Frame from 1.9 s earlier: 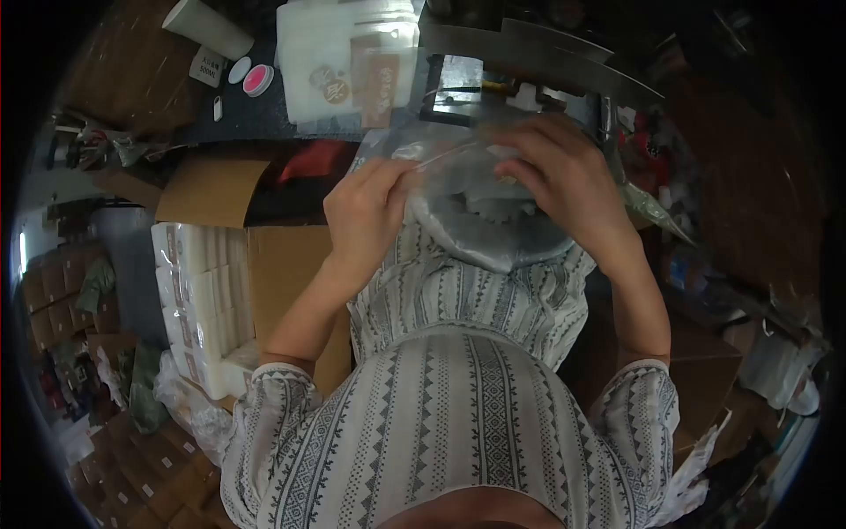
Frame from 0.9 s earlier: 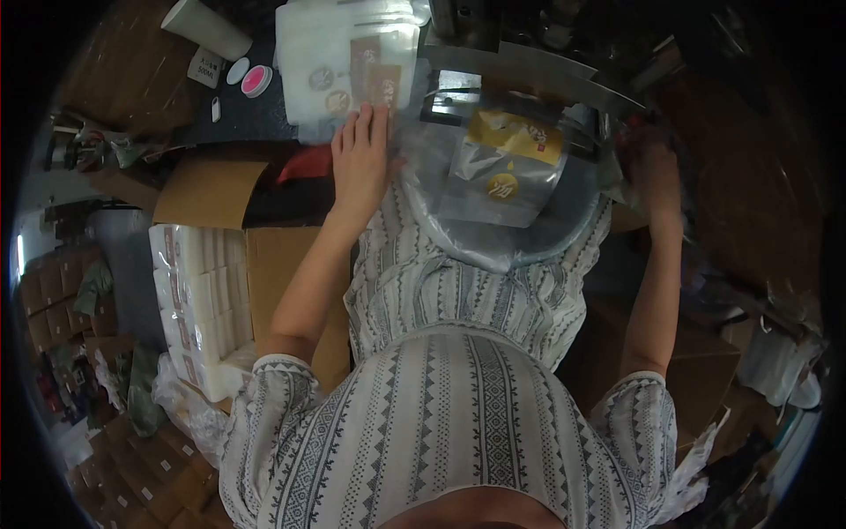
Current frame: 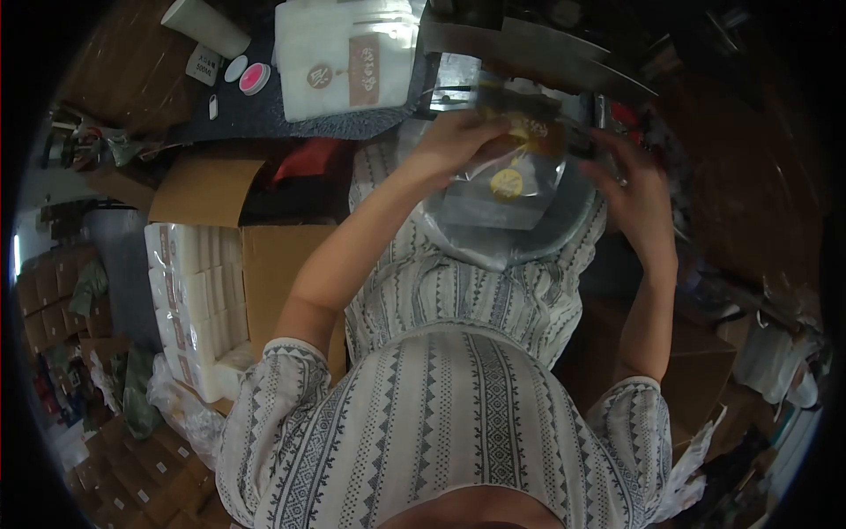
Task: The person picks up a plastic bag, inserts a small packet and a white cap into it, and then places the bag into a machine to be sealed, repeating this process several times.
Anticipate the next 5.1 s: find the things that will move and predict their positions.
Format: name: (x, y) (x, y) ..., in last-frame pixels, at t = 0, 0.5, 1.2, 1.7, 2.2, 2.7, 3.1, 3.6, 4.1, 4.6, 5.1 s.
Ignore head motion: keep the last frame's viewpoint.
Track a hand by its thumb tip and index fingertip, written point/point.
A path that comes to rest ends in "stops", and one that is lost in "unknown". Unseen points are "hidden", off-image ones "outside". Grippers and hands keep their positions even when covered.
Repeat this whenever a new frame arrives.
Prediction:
clear pouch with gold label: (346, 60) (357, 83) (356, 101) (464, 159) (507, 156) (507, 156) hidden hidden hidden hidden hidden
clear pouch with gold label: hidden hidden hidden (353, 63) (353, 63) (409, 140) (435, 143) (478, 163) (504, 164) (504, 164) hidden
clear pouch with gold label: hidden hidden hidden hidden hidden (351, 60) (351, 60) hidden hidden hidden (426, 136)
white plastic spout cap: hidden hidden (558, 126) (512, 136) hidden hidden hidden hidden hidden hidden hidden
white plastic spout cap: hidden hidden hidden hidden hidden (511, 129) (511, 139) (517, 151) hidden hidden hidden
left hand: (503, 123)/(505, 137) (394, 143)/(381, 103) (373, 120)/(370, 110) (467, 180)/(464, 180) (441, 96)/(422, 81) (386, 156)/(388, 145) (421, 166)/(415, 160) (465, 187)/(461, 180) (461, 104)/(448, 99) (363, 133)/(357, 127) (386, 146)/(384, 140)
right hand: (586, 167)/(596, 127) (636, 162)/(644, 146) (559, 140)/(559, 116) (516, 159)/(505, 133) (629, 129)/(631, 111) (533, 140)/(525, 115) (532, 148)/(522, 125) (528, 162)/(516, 136) (654, 178)/(658, 170) (629, 158)/(632, 144) (523, 148)/(518, 120)

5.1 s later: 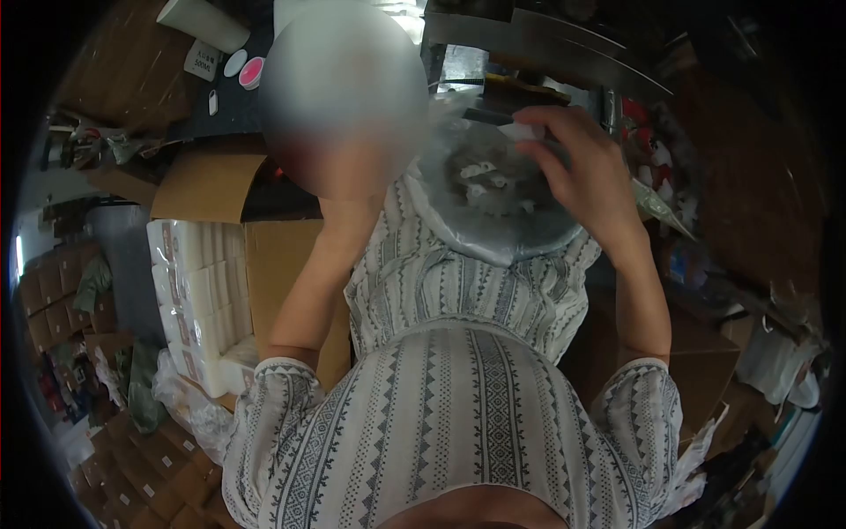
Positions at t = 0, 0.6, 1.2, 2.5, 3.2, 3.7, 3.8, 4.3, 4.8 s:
clear pouch with gold label: (430, 132) (513, 166) (509, 166) hidden hidden hidden hidden hidden hidden
clear pouch with gold label: hidden (347, 67) (392, 137) (512, 162) hidden hidden hidden hidden hidden
clear pouch with gold label: hidden hidden (349, 70) (419, 131) (512, 167) (513, 160) (513, 160) hidden hidden
clear pouch with gold label: hidden hidden hidden (351, 55) (351, 55) (357, 92) (363, 107) (373, 115) (491, 158)
white plastic spout cap: hidden hidden hidden hidden hidden hidden hidden (569, 134) (529, 132)
left hand: (389, 142)/(386, 135) (511, 113)/(512, 122) (381, 147)/(382, 139) (405, 149)/(401, 143) (514, 120)/(513, 129) (378, 132)/(370, 104) (370, 131)/(365, 118) (371, 136)/(373, 127) (482, 178)/(483, 171)
right hand: (531, 144)/(526, 116) (643, 145)/(652, 127) (550, 137)/(544, 110) (579, 150)/(575, 123) (641, 150)/(656, 135) (651, 153)/(653, 143) (651, 153)/(653, 142) (571, 148)/(572, 128) (539, 147)/(533, 120)

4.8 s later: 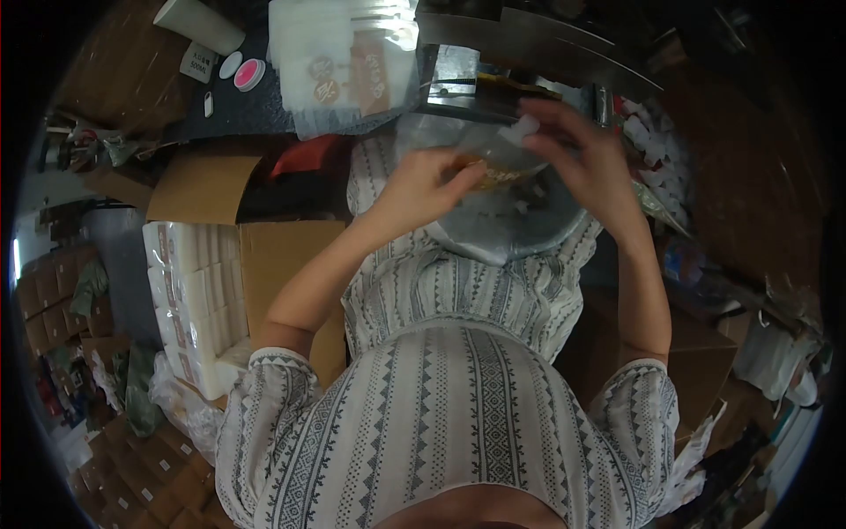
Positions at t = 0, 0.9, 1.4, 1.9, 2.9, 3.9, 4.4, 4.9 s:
clear pouch with gold label: (482, 156) (503, 149) hidden hidden hidden hidden hidden hidden
clear pouch with gold label: (350, 77) (388, 132) (500, 171) (506, 158) hidden hidden hidden hidden
clear pouch with gold label: hidden (348, 57) (348, 57) (355, 89) (502, 167) hidden hidden hidden
clear pouch with gold label: hidden hidden hidden hidden (346, 56) (346, 93) (376, 127) (501, 161)
white plastic spout cap: hidden (600, 135) (527, 86) hidden hidden hidden hidden hidden
left hand: (475, 176)/(476, 169) (384, 145)/(382, 139) (501, 140)/(500, 145) (378, 124)/(368, 107) (496, 127)/(491, 131) (354, 121)/(342, 117) (378, 142)/(378, 133) (497, 116)/(499, 127)
right hand: (530, 144)/(524, 118) (600, 146)/(599, 130) (576, 134)/(581, 117) (632, 150)/(628, 132) (628, 152)/(635, 140) (497, 135)/(489, 109) (495, 129)/(485, 105) (590, 142)/(594, 116)

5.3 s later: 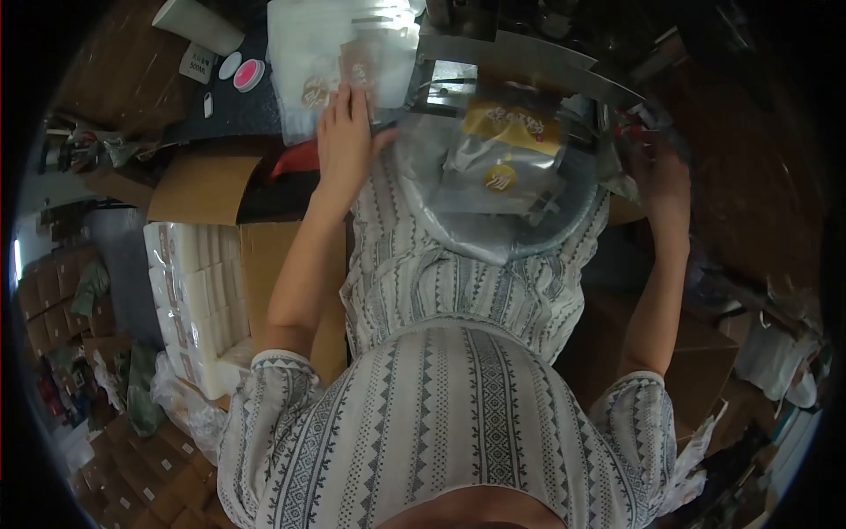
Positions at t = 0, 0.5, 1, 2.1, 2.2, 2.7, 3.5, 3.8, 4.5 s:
clear pouch with gold label: (341, 82) (432, 158) (501, 159) hidden hidden hidden hidden hidden hidden
clear pouch with gold label: hidden (339, 75) (339, 75) (496, 171) (498, 162) (506, 155) hidden hidden hidden
clear pouch with gold label: hidden hidden hidden (344, 55) (344, 55) (339, 54) (393, 134) (489, 187) (504, 152)
clear pouch with gold label: hidden hidden hidden hidden hidden hidden (332, 64) (332, 64) (361, 115)
white plastic spout cap: hidden hidden hidden hidden hidden hidden (508, 132) (528, 113) hidden
left hand: (373, 111)/(362, 95) (437, 174)/(439, 166) (482, 119)/(477, 109) (498, 125)/(498, 137) (502, 113)/(503, 125) (378, 51)/(360, 21) (388, 152)/(386, 143) (485, 163)/(485, 155) (358, 137)/(355, 120)
right hand: (634, 151)/(639, 136) (497, 158)/(485, 125) (627, 129)/(636, 110) (577, 143)/(576, 113) (591, 159)/(590, 130) (640, 159)/(641, 149) (516, 144)/(514, 121) (548, 130)/(544, 111) (617, 148)/(615, 128)

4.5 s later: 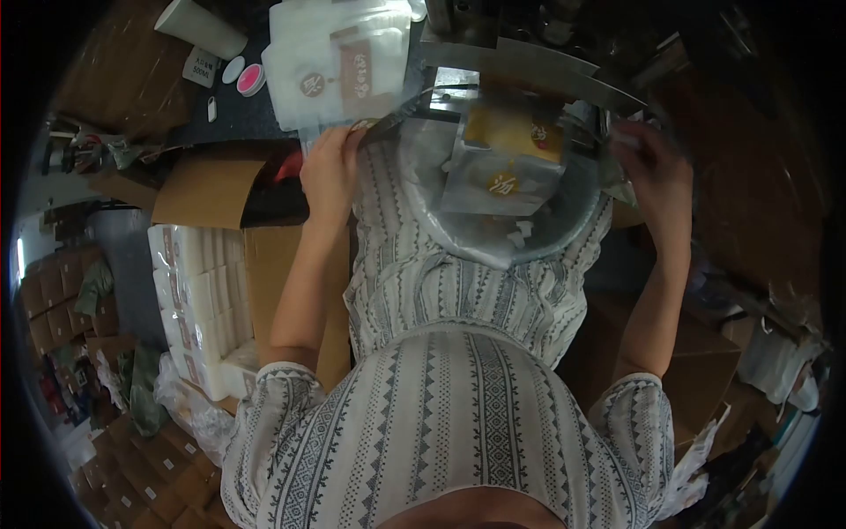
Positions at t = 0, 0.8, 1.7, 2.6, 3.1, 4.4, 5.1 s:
clear pouch with gold label: (364, 122) (504, 169) hidden hidden hidden hidden hidden
clear pouch with gold label: hidden (337, 71) (421, 136) (504, 166) (504, 166) hidden hidden
clear pouch with gold label: hidden hidden (338, 71) (338, 71) (385, 125) (508, 162) hidden
clear pouch with gold label: hidden hidden hidden hidden (338, 71) (359, 119) (507, 163)
left hand: (361, 143)/(358, 126) (507, 124)/(511, 140) (404, 154)/(407, 143) (454, 100)/(438, 83) (377, 143)/(378, 134) (362, 142)/(356, 129) (505, 109)/(510, 116)
right hand: (619, 154)/(618, 134) (620, 140)/(620, 125) (544, 150)/(543, 122) (641, 142)/(643, 130) (554, 144)/(542, 121) (618, 146)/(622, 135) (609, 162)/(614, 136)

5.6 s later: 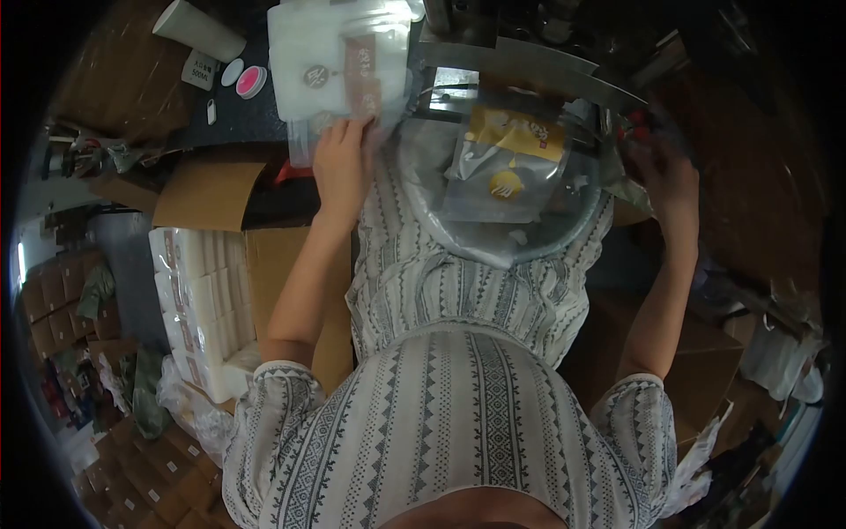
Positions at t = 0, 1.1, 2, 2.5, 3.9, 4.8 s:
clear pouch with gold label: (346, 112) (506, 159) hidden hidden hidden hidden
clear pouch with gold label: hidden (338, 62) (484, 167) (507, 160) hidden hidden
clear pouch with gold label: hidden hidden (342, 66) (341, 64) (506, 162) hidden
clear pouch with gold label: hidden hidden hidden hidden (356, 95) (505, 171)
left hand: (375, 135)/(368, 123) (402, 75)/(384, 57) (478, 189)/(479, 184) (402, 103)/(384, 83) (388, 139)/(376, 109) (505, 115)/(504, 128)
right hand: (640, 156)/(640, 142) (644, 154)/(649, 145) (540, 156)/(532, 125) (648, 156)/(651, 150) (645, 154)/(652, 146) (656, 171)/(669, 161)

